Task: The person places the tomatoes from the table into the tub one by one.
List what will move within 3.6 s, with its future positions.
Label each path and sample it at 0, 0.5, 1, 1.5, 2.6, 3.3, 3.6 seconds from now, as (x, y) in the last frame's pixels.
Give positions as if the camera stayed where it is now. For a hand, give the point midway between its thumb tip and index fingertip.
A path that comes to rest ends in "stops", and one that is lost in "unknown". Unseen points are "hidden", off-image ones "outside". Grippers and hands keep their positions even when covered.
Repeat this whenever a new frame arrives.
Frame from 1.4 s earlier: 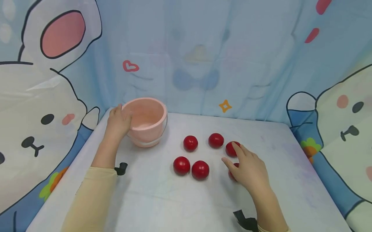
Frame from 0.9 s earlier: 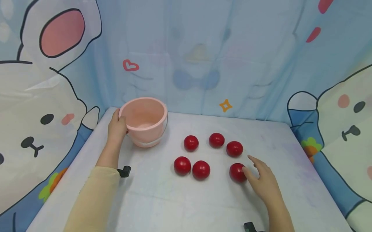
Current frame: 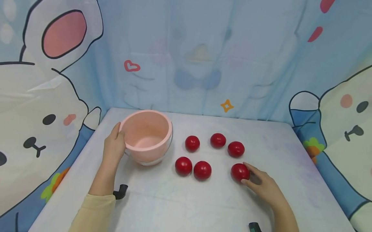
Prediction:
red tomato: (240, 173) (241, 169) (222, 136) (182, 113) (138, 131) (150, 142) (150, 142)
right hand: (249, 170) (250, 166) (235, 134) (196, 110) (149, 128) (150, 130) (151, 119)

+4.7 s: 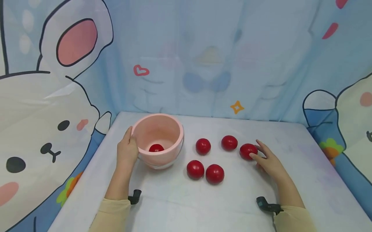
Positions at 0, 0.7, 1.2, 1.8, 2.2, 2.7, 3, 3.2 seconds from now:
red tomato: (248, 152) (248, 152) (248, 151) (248, 128) (236, 113) (208, 109) (195, 109) (185, 106)
right hand: (261, 145) (259, 146) (259, 146) (260, 124) (248, 110) (219, 105) (206, 104) (198, 103)

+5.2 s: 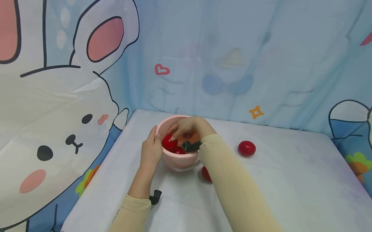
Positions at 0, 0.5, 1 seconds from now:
right hand: (179, 138) (180, 135) (184, 125)

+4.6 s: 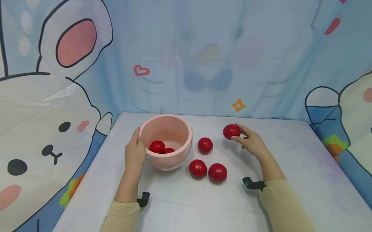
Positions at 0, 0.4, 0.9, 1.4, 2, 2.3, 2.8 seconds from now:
red tomato: (231, 132) (230, 123) (228, 118) (218, 104) (197, 103) (190, 106) (180, 107)
right hand: (242, 129) (241, 121) (240, 114) (229, 102) (209, 101) (202, 103) (192, 105)

